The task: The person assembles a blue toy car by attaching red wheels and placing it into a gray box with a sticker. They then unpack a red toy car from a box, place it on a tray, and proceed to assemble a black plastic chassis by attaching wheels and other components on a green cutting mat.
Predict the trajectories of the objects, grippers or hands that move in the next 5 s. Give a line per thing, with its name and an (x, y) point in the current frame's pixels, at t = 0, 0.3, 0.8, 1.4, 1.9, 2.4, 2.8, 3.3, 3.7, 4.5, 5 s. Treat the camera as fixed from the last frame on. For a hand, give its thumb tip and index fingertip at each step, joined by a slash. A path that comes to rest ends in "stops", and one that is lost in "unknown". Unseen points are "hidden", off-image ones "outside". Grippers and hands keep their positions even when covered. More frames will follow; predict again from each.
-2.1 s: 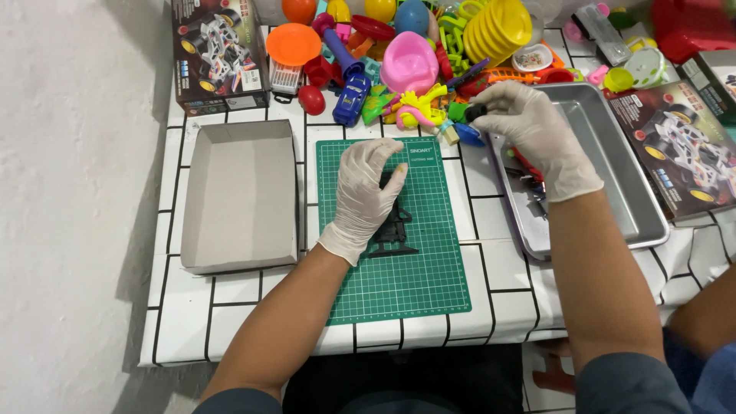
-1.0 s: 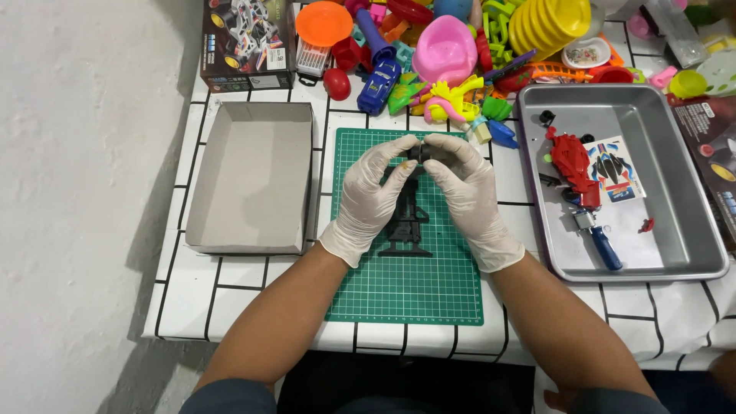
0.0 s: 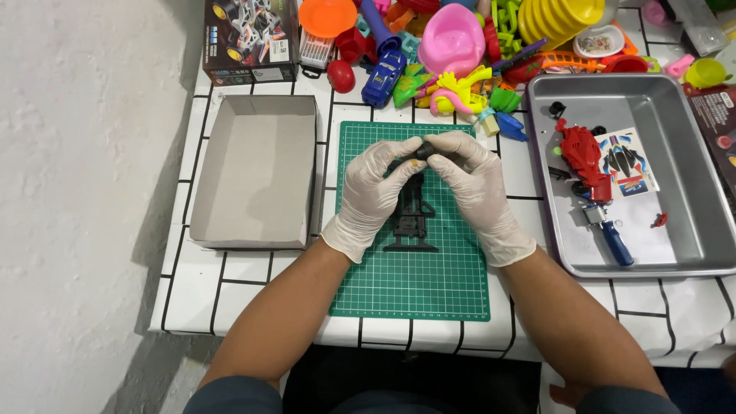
small black toy wheel: (423, 151) (425, 152) (428, 150) (428, 153) (428, 154) (428, 154) (427, 152) (421, 149) (460, 132) (446, 149) (448, 149)
left hand: (424, 161)/(419, 139) (428, 161)/(418, 141) (427, 160)/(427, 129) (427, 161)/(426, 140) (427, 158)/(427, 143) (426, 157)/(426, 143) (426, 156)/(426, 144) (420, 152)/(416, 137) (405, 144)/(408, 128) (394, 142)/(403, 128) (401, 143)/(408, 131)
right hand: (429, 157)/(429, 138) (425, 162)/(426, 139) (429, 161)/(434, 135) (430, 162)/(436, 142) (427, 160)/(433, 143) (427, 161)/(433, 147) (426, 161)/(432, 146) (422, 162)/(434, 131) (457, 141)/(462, 123) (448, 156)/(447, 143) (452, 158)/(446, 141)

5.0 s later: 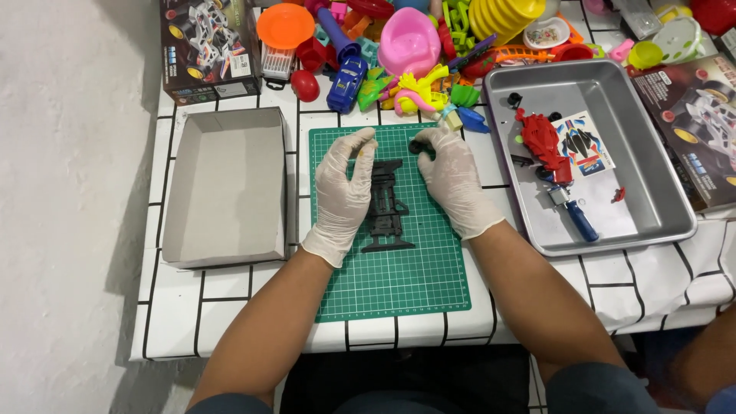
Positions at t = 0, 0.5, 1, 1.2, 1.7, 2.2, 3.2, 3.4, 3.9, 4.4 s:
small black toy wheel: (543, 173) (543, 173) (543, 173) (543, 173) (543, 173) (541, 160) (451, 128) (393, 141) (383, 151) (384, 151)
red toy car body shell: (545, 146) (545, 146) (547, 132) (557, 147) (575, 157) stops
left hand: (367, 144)/(372, 131) (373, 145)/(376, 133) (371, 148)/(373, 135) (371, 149)/(373, 137) (370, 149)/(374, 137) (369, 145)/(375, 134) (383, 152)/(379, 134) (375, 150)/(377, 134) (384, 152)/(383, 140) (384, 152)/(384, 141)
right hand: (422, 154)/(415, 138) (518, 136)/(520, 110) (555, 152)/(555, 137) (595, 151)/(586, 142) (562, 173)/(568, 157) (538, 169)/(534, 150) (450, 136)/(461, 107) (392, 143)/(398, 120) (379, 160)/(388, 139) (382, 162)/(391, 138)

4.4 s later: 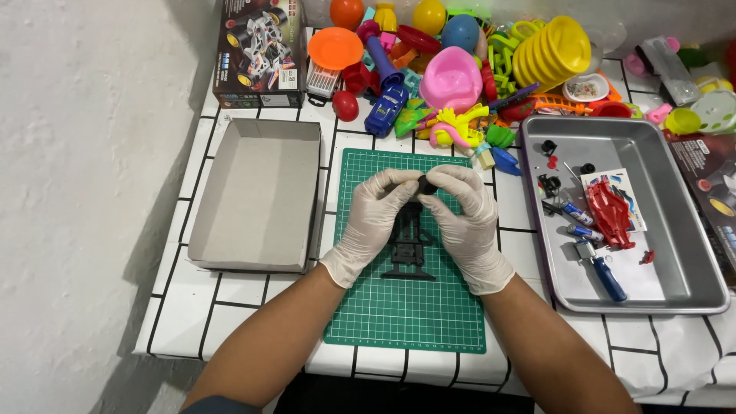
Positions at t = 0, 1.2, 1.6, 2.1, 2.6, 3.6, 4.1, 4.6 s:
small black toy wheel: (425, 185) (427, 184) (426, 184) (426, 184) (421, 181) (428, 186) (462, 164) (447, 168)
left hand: (420, 183)/(421, 172) (427, 191)/(424, 172) (425, 187)/(423, 173) (428, 186)/(426, 176) (422, 179)/(419, 169) (429, 185)/(426, 178) (421, 182)/(418, 157) (413, 179)/(414, 159)
right hand: (417, 193)/(430, 172) (433, 189)/(434, 171) (431, 188)/(430, 177) (431, 187)/(428, 185) (453, 170)/(438, 172) (433, 187)/(428, 180) (458, 172)/(467, 155) (447, 170)/(449, 158)

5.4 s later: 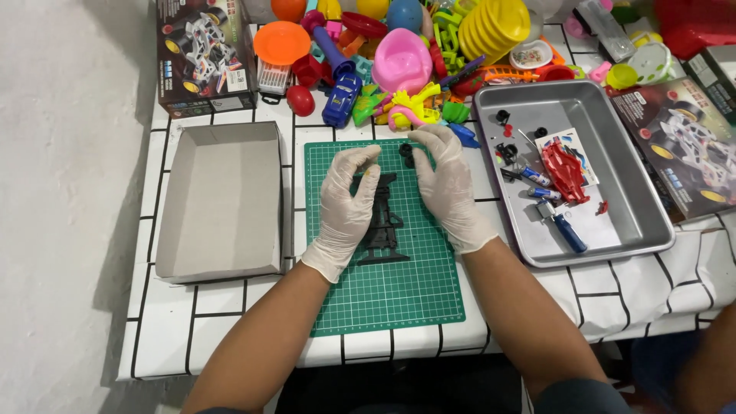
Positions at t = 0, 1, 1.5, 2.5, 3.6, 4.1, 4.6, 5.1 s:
small black toy wheel: (503, 116) (503, 116) (498, 115) (360, 159) (373, 164) (372, 167) (372, 170) (376, 164)
left hand: (377, 164)/(378, 149) (392, 173)/(392, 154) (389, 171)/(390, 153) (381, 167)/(372, 143) (388, 173)/(378, 155) (386, 174)/(378, 157) (393, 179)/(384, 160) (386, 172)/(380, 151)
right hand: (418, 150)/(411, 135) (519, 127)/(518, 111) (501, 122)/(498, 109) (390, 161)/(385, 146) (389, 170)/(389, 148) (392, 175)/(390, 156) (392, 175)/(385, 162) (397, 167)/(390, 156)

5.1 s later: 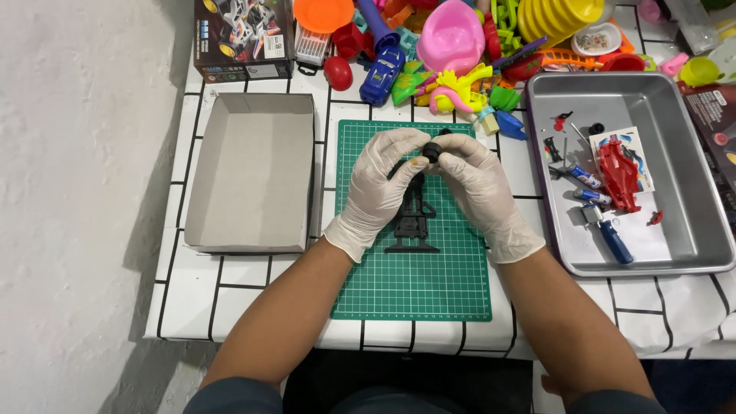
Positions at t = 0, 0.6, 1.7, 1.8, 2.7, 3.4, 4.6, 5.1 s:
small black toy wheel: (431, 151) (430, 155) (423, 150) (419, 150) (465, 147) (463, 146) (464, 153) (464, 153)
red toy car body shell: (619, 175) (619, 175) (619, 175) (619, 175) (619, 175) (619, 175) (636, 185) (641, 222)
printed sticker sheet: (623, 160) (623, 160) (623, 160) (623, 160) (623, 160) (623, 160) (623, 160) (624, 198)
left hand: (430, 158)/(427, 136) (429, 162)/(425, 144) (423, 152)/(417, 139) (420, 150)/(411, 135) (404, 145)/(408, 130) (406, 145)/(413, 133) (409, 151)/(416, 141) (405, 151)/(414, 141)
right hand: (439, 154)/(432, 141) (431, 164)/(437, 147) (425, 161)/(436, 139) (423, 164)/(439, 134) (465, 153)/(469, 133) (462, 155)/(465, 135) (600, 168)/(611, 133) (622, 157)/(626, 151)

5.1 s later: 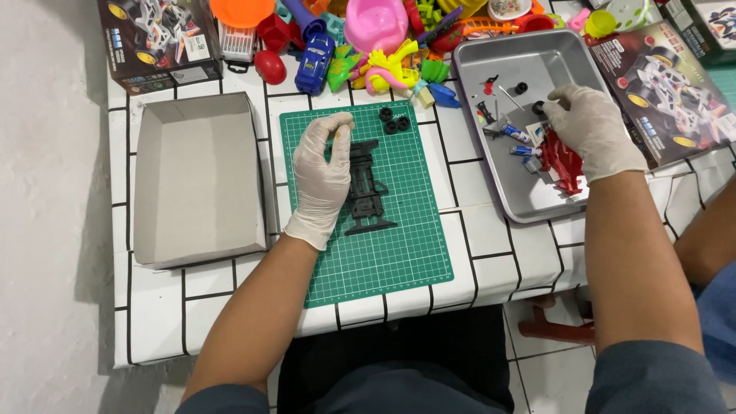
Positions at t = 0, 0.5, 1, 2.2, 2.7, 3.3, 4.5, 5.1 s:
small black toy wheel: (521, 87) (526, 87) (446, 74) (351, 120) (350, 122) (350, 118) (353, 117) (354, 124)
right hand: (546, 106)/(549, 101) (525, 91)/(523, 78) (445, 81)/(438, 60) (352, 133)/(358, 108) (348, 134)/(356, 113) (350, 132)/(357, 105) (358, 127)/(355, 117) (360, 129)/(358, 124)

